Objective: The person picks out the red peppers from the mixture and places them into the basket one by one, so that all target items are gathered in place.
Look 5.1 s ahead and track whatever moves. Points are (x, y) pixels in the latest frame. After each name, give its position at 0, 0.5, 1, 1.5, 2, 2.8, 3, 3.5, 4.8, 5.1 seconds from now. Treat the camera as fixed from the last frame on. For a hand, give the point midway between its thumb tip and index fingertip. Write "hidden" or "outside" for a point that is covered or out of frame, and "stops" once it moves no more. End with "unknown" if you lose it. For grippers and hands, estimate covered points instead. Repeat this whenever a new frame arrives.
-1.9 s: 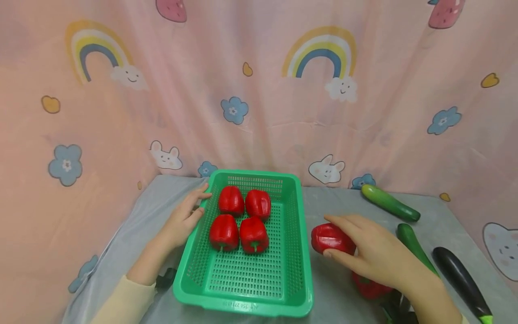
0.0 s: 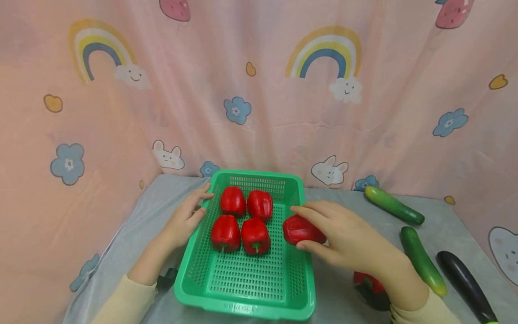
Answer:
red bell pepper: (303, 230) (294, 229) (286, 228) (271, 229) (257, 231) (238, 239) (232, 244) (219, 261) (212, 276) (213, 276)
right hand: (304, 228) (296, 228) (288, 228) (274, 228) (260, 230) (240, 239) (236, 244) (224, 260) (220, 274) (221, 271)

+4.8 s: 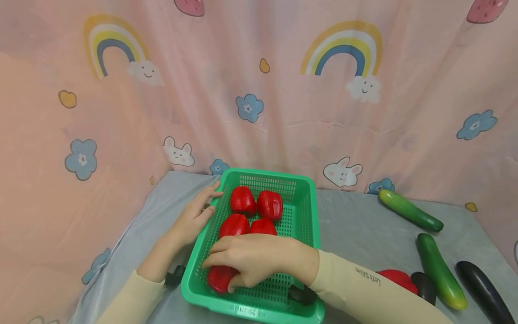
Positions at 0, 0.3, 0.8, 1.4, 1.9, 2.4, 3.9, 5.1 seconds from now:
right hand: (228, 275) (229, 272) (229, 269) (229, 268) (226, 275) (226, 279) (245, 280) (268, 280)

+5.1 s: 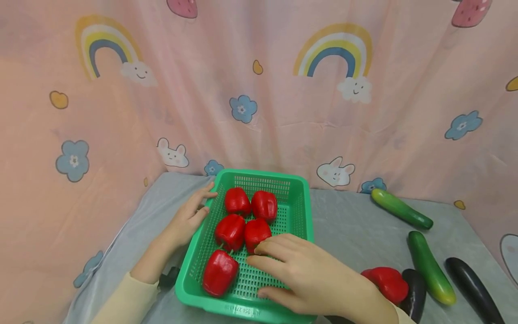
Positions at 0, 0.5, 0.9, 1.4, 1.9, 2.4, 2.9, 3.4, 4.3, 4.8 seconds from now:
right hand: (262, 278) (270, 277) (275, 277) (285, 278) (294, 279) (309, 277) (327, 276) (347, 277) (384, 283) (383, 285)

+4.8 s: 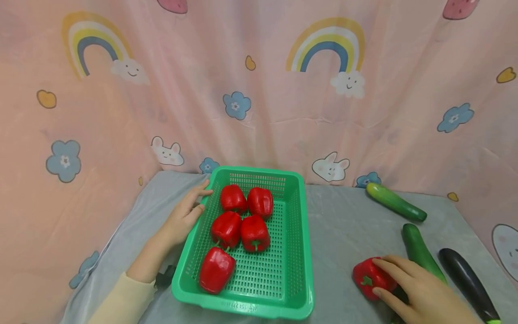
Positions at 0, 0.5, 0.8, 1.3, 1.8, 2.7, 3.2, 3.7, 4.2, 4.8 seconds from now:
red bell pepper: (375, 278) (371, 274) (370, 273) (371, 273) (372, 277) (366, 273) (356, 267) (346, 257) (343, 251) (340, 249)
right hand: (379, 277) (370, 275) (369, 275) (368, 277) (372, 279) (369, 271) (360, 264) (353, 257) (351, 251) (350, 250)

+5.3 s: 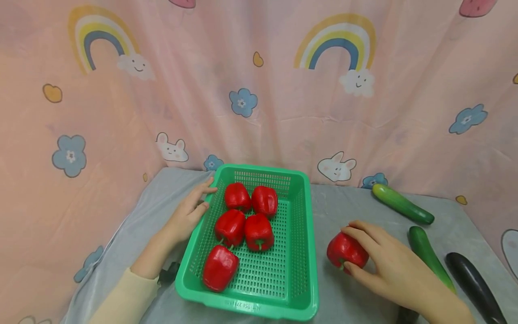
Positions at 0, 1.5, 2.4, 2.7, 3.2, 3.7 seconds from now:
red bell pepper: (347, 251) (313, 239) (282, 251) (273, 259) (258, 269) (252, 275)
right hand: (353, 248) (314, 234) (283, 249) (273, 257) (258, 268) (251, 274)

